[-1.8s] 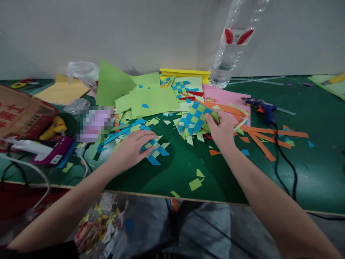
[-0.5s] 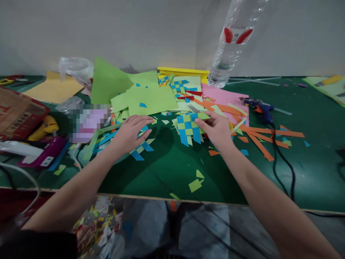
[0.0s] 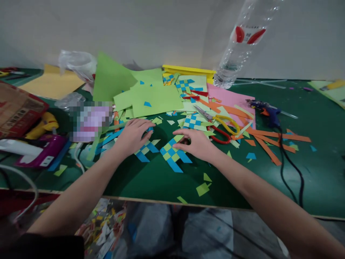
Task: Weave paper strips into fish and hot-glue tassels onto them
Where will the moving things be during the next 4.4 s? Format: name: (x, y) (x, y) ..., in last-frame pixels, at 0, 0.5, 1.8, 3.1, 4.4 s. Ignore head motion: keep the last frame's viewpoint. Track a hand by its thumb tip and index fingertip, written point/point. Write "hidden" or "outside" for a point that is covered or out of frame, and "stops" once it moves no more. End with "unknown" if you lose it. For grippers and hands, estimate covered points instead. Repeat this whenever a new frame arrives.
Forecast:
blue and lime green woven paper fish: (175, 152) (167, 148) stops
blue and cream woven paper fish: (193, 123) (193, 123) (194, 115) hidden (188, 148)
two-tone green woven paper fish: (208, 129) (208, 129) (208, 129) (207, 129) (209, 138)
left hand: (152, 131)/(155, 127) (161, 144)/(166, 137) (164, 152)/(169, 138) (162, 150)/(167, 137) (161, 151)/(167, 138)
right hand: (173, 145)/(172, 134) (203, 129)/(203, 117) (209, 120)/(206, 111) (209, 122)/(201, 116) (202, 147)/(199, 129)

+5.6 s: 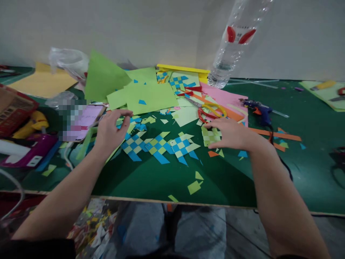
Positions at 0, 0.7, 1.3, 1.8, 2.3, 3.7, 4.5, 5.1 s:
blue and lime green woven paper fish: (159, 146) (159, 146) (159, 146) (159, 146) (159, 146) (166, 148) stops
two-tone green woven paper fish: (212, 136) (209, 140) (209, 141) (213, 149) (219, 156) (224, 152) stops
left hand: (128, 117)/(132, 114) (133, 120)/(136, 117) (148, 137)/(152, 127) (139, 123)/(140, 119) (145, 133)/(149, 127) (147, 134)/(151, 128) (128, 117)/(131, 113) (111, 105)/(117, 111)
right hand: (208, 147)/(204, 128) (199, 141)/(200, 121) (204, 149)/(196, 128) (205, 149)/(206, 140) (211, 149)/(218, 145) (178, 171)/(168, 152) unknown

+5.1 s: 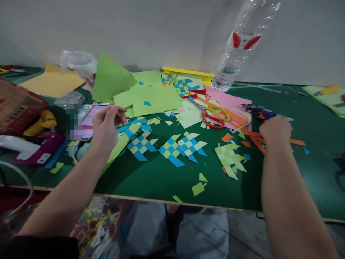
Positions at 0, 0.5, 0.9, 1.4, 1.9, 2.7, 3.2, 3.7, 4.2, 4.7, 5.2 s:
dark blue hot glue gun: (262, 112) (231, 104) (178, 121) (170, 125) (167, 128) (166, 127) (166, 126) (165, 125) (182, 112) (259, 100) (258, 109)
left hand: (120, 107)/(125, 112) (115, 106)/(120, 110) (113, 105)/(118, 109) (114, 105)/(119, 109) (117, 108)/(125, 113) (138, 139)/(131, 137) (139, 142)/(131, 139) stops
right hand: (266, 124)/(278, 120) (228, 114)/(241, 108) (187, 134)/(193, 118) (182, 136)/(184, 122) (183, 137)/(179, 124) (184, 136)/(179, 124) (185, 134)/(180, 122) (182, 134)/(179, 121) (190, 127)/(195, 108) (245, 110)/(268, 105) (247, 115)/(267, 115)

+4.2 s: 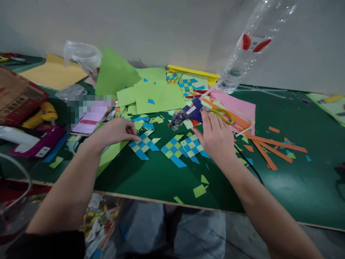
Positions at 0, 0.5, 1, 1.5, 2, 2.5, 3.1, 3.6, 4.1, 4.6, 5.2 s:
blue and lime green woven paper fish: (174, 150) (174, 150) (174, 150) (174, 150) (174, 150) (174, 149) (176, 142) (169, 142) stops
dark blue hot glue gun: (189, 113) (264, 105) (262, 113) (258, 114) stops
right hand: (195, 128)/(201, 109) (249, 114)/(273, 110) (250, 119)/(271, 120) (251, 119)/(272, 116) (197, 139)/(199, 132) (173, 164)/(177, 151) (177, 153)/(179, 154) (169, 155)/(173, 156) (167, 156)/(172, 159) (159, 168)/(161, 152) (157, 173)/(159, 151)

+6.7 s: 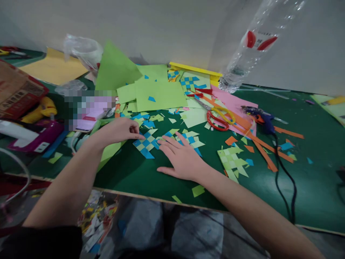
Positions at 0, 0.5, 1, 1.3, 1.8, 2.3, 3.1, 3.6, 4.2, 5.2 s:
blue and cream woven paper fish: (191, 141) (191, 141) (191, 141) (191, 141) (191, 141) (190, 146) (209, 150) stops
dark blue hot glue gun: (262, 116) (262, 116) (262, 116) (262, 116) (262, 116) (262, 116) (262, 116) (262, 117) (280, 107) (267, 95)
thin pale green paper strip: (248, 130) (248, 130) (248, 130) (248, 130) (248, 130) (248, 130) (248, 130) (248, 130) (253, 126) (245, 118)
left hand: (145, 139)/(134, 137) (145, 139)/(135, 137) (145, 139)/(134, 138) (145, 139)/(134, 138) (145, 139)/(135, 138) (144, 138)/(134, 138) (143, 138)/(134, 138) (144, 138)/(133, 138) (143, 138)/(134, 138) (143, 121)/(138, 122)
right hand: (156, 170)/(158, 149) (156, 171)/(158, 148) (156, 171)/(157, 149) (155, 171)/(157, 147) (172, 154)/(173, 130) (188, 154)/(183, 143) unknown

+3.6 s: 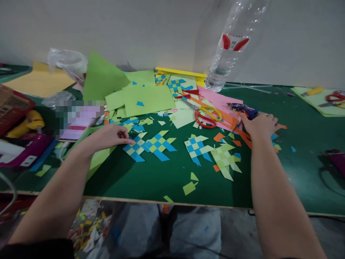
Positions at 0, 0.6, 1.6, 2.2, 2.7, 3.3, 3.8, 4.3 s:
dark blue hot glue gun: (246, 112) (260, 101) (245, 92) (242, 91) (253, 90) (232, 99) (206, 103) (188, 115)
thin pale green paper strip: (235, 126) (237, 121) (228, 114) (226, 114) (220, 105) (152, 85) (147, 95) (147, 95)
left hand: (134, 143)/(124, 143) (133, 142)/(124, 143) (131, 125)/(126, 127) (217, 122)/(226, 113) (214, 110)/(220, 106) (158, 88)/(154, 76) (152, 127)/(153, 128) (130, 122)/(130, 133)
right hand: (239, 116)/(258, 115) (252, 111)/(268, 106) (239, 101)/(249, 101) (236, 100)/(245, 99) (246, 99)/(253, 100) (223, 109)/(238, 103) (207, 116)/(214, 100) (196, 123)/(196, 108)

